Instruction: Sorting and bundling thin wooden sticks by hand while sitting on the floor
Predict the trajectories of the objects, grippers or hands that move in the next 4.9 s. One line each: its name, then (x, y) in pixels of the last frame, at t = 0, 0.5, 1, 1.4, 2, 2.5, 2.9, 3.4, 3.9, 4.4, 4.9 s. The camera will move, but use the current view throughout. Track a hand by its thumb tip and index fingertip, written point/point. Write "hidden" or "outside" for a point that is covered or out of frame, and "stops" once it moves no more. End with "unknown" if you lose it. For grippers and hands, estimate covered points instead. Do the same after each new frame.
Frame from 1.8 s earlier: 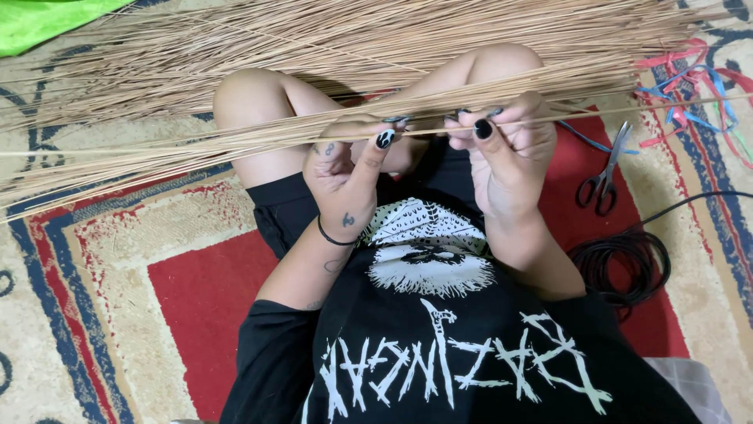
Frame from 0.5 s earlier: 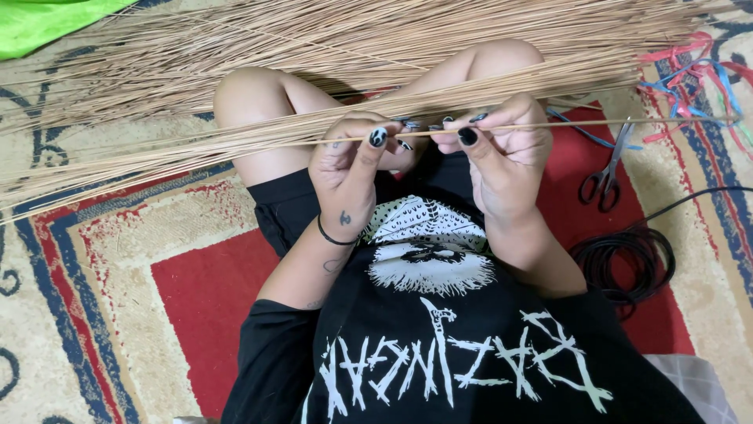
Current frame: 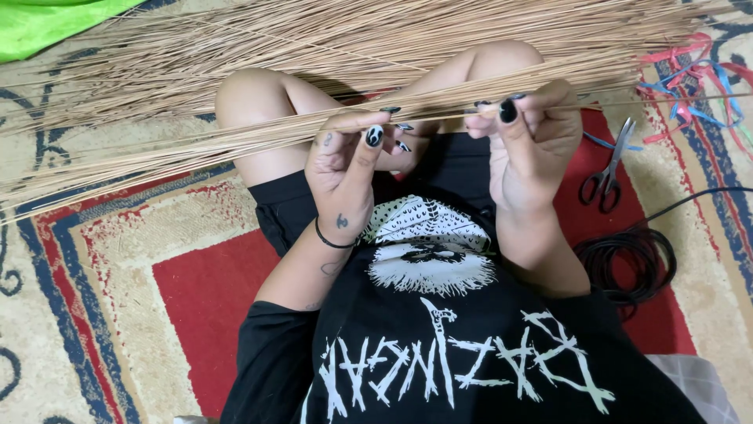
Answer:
thin wooden stick: (424, 117) (420, 134) (428, 146) (428, 142) (427, 145) (433, 142) (427, 138) (426, 121) (411, 124) (375, 96) (378, 96)
left hand: (374, 130)/(382, 114) (375, 136)/(377, 124) (405, 152)/(411, 146) (387, 145)/(397, 140) (406, 150)/(409, 156) (399, 147)/(403, 145) (386, 147)/(394, 137) (376, 133)/(380, 129) (352, 135)/(361, 127) (210, 126)/(230, 107) (266, 115)/(271, 101)
right hand: (510, 108)/(522, 105) (482, 129)/(496, 122) (478, 138)/(496, 128) (487, 134)/(508, 124) (467, 135)/(487, 137) (489, 123)/(509, 125) (480, 123)/(502, 128) (526, 108)/(552, 108) (521, 106)/(542, 107) (558, 80)/(573, 84) (513, 90)/(530, 90)

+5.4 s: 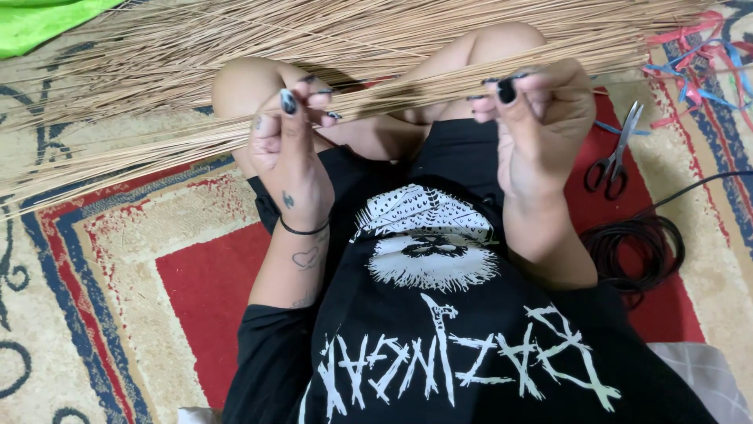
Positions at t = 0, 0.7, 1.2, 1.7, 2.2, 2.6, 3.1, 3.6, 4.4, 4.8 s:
thin wooden stick: (382, 92) (397, 102) (399, 99) (403, 109) (397, 126) (396, 122) (359, 84) hidden hidden hidden
bundle of thin wooden sticks: (341, 108) (341, 108) (341, 108) (341, 108) (341, 108) (341, 108) (341, 108) (352, 97) (386, 88) (383, 82)
left hand: (290, 106)/(301, 91) (312, 108)/(312, 111) (293, 103)/(294, 109) (328, 112)/(333, 121) (358, 126)/(364, 140) (349, 122)/(355, 128) (422, 165)/(427, 158) (373, 101)/(371, 87) (380, 117)/(386, 85) (379, 114)/(385, 85)
right hand: (503, 89)/(529, 88) (510, 88)/(527, 87) (547, 73)/(555, 75) (520, 87)/(536, 81) (472, 118)/(487, 114) (486, 111)/(498, 108) (591, 46)/(610, 44) (576, 63)/(600, 59) (639, 51)/(666, 40) (662, 17)/(644, 13)

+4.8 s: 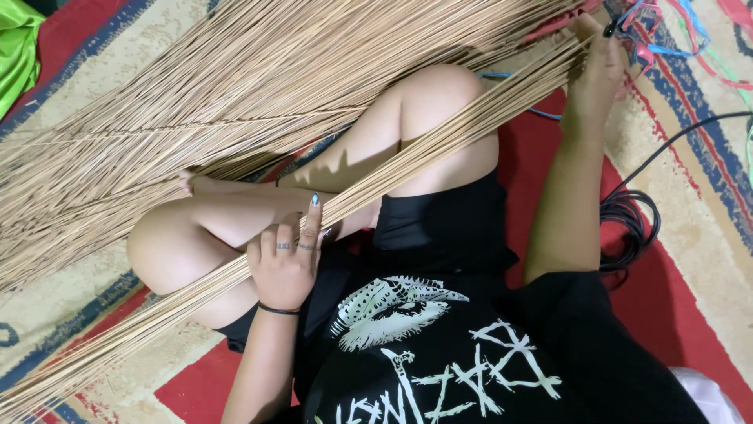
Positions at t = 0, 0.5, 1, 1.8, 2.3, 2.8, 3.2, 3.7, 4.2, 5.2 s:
thin wooden stick: (247, 120) (247, 120) (247, 120) (259, 92) (238, 124) (270, 255) (249, 344) outside outside outside
bundle of thin wooden sticks: (312, 221) (294, 235) (286, 242) (290, 242) (285, 243) (276, 273) stops
left hand: (321, 229)/(316, 203) (322, 227)/(311, 212) (329, 226)/(309, 207) (326, 230)/(311, 213) (332, 243)/(283, 208) (151, 320)/(175, 301) outside outside outside/(254, 416) outside
right hand: (603, 36)/(581, 20) (605, 22)/(606, 7) (335, 119)/(312, 62) (338, 70)/(308, 70) (271, 120)/(260, 118) (350, 251)/(351, 245) (539, 191)/(565, 185) (488, 320)/(478, 322) (453, 324)/(451, 301) (529, 361)/(506, 315)

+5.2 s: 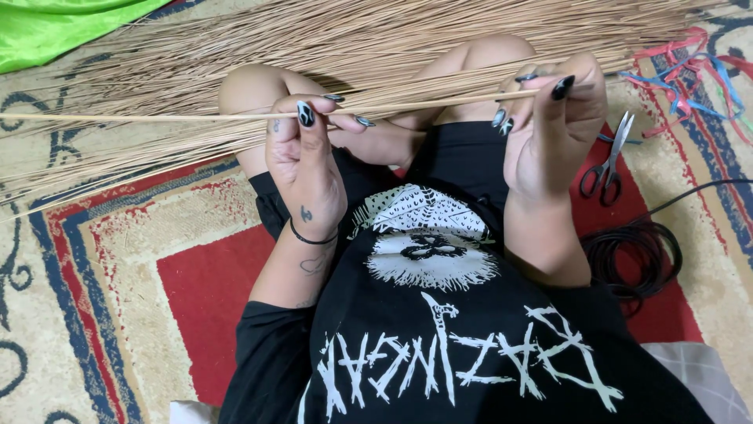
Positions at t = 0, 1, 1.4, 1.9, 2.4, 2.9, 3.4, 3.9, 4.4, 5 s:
thin wooden stick: (265, 115) (296, 123) (324, 129) (369, 120) (405, 142) (411, 136) (410, 143) (415, 143) (416, 154) (416, 149)
left hand: (303, 113)/(323, 109) (325, 127)/(353, 119) (345, 125)/(360, 119) (341, 122)/(354, 119) (353, 135)/(370, 134) (340, 136)/(360, 121) (373, 140)/(380, 139) (372, 136)/(383, 130) (359, 138)/(383, 124) (391, 148)/(397, 146)
right hand: (558, 84)/(541, 92) (512, 109)/(514, 119) (502, 106)/(507, 113) (514, 107)/(520, 105) (466, 146)/(466, 143) (486, 129)/(486, 130) (459, 158)/(468, 110) (469, 151)/(467, 145) (481, 144)/(474, 143) (449, 154)/(452, 150)

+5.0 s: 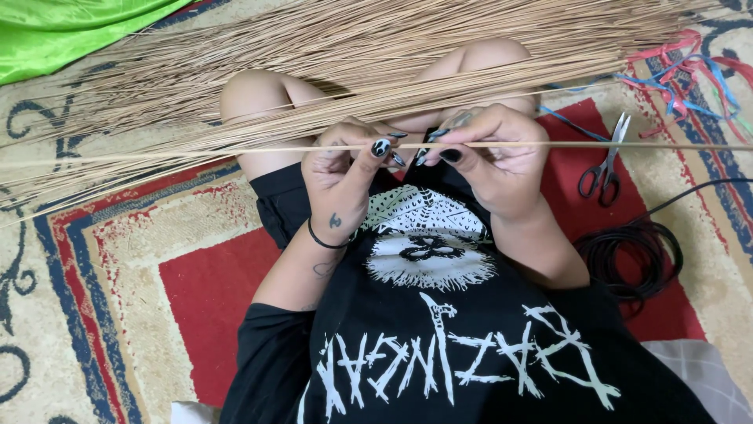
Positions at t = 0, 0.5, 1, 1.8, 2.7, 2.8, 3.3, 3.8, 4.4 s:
thin wooden stick: (412, 146) (413, 145) (419, 141) (421, 145) (422, 126) (423, 134) (412, 144) (411, 137) (421, 136)
left hand: (387, 145)/(393, 143) (371, 149)/(388, 138) (360, 142)/(382, 125) (376, 151)/(385, 121) (381, 137)/(389, 132) (394, 141)/(392, 148) (381, 138)/(399, 167) (372, 140)/(394, 139) (373, 139)/(382, 139)
right hand: (444, 150)/(447, 147) (472, 137)/(467, 138) (489, 130)/(479, 132) (470, 147)/(463, 143) (503, 107)/(492, 115) (475, 125)/(471, 118) (437, 139)/(433, 145) (471, 119)/(454, 129) (512, 114)/(489, 127)

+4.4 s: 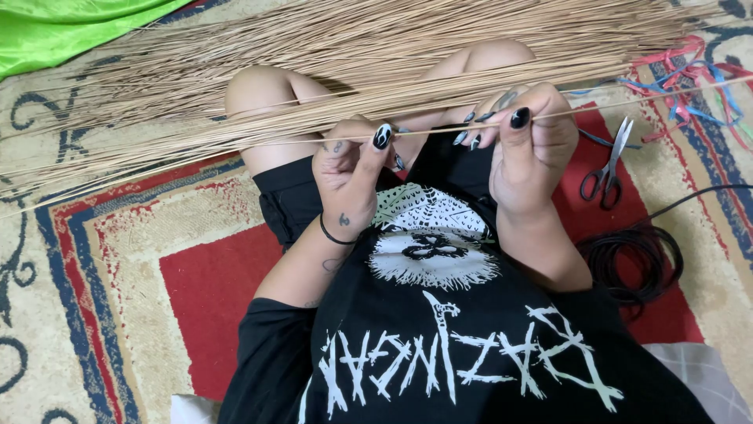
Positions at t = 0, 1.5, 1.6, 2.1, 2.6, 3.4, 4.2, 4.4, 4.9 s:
thin wooden stick: (429, 132) (425, 132) (427, 133) (422, 105) (424, 91) (429, 100) (442, 104) (432, 129) (427, 114)
left hand: (382, 134)/(390, 135) (340, 140)/(366, 131) (325, 143)/(355, 139) (216, 143)/(220, 124) (107, 164)/(98, 138) (108, 130)/(105, 114) (318, 110)/(333, 109) (402, 130)/(409, 128) (362, 113)/(363, 127)
right hand: (521, 112)/(498, 125) (498, 114)/(483, 134) (492, 113)/(478, 130) (514, 92)/(501, 93) (542, 69)/(525, 80) (529, 76)/(521, 86) (504, 96)/(505, 103) (449, 126)/(450, 125) (469, 108)/(469, 112)

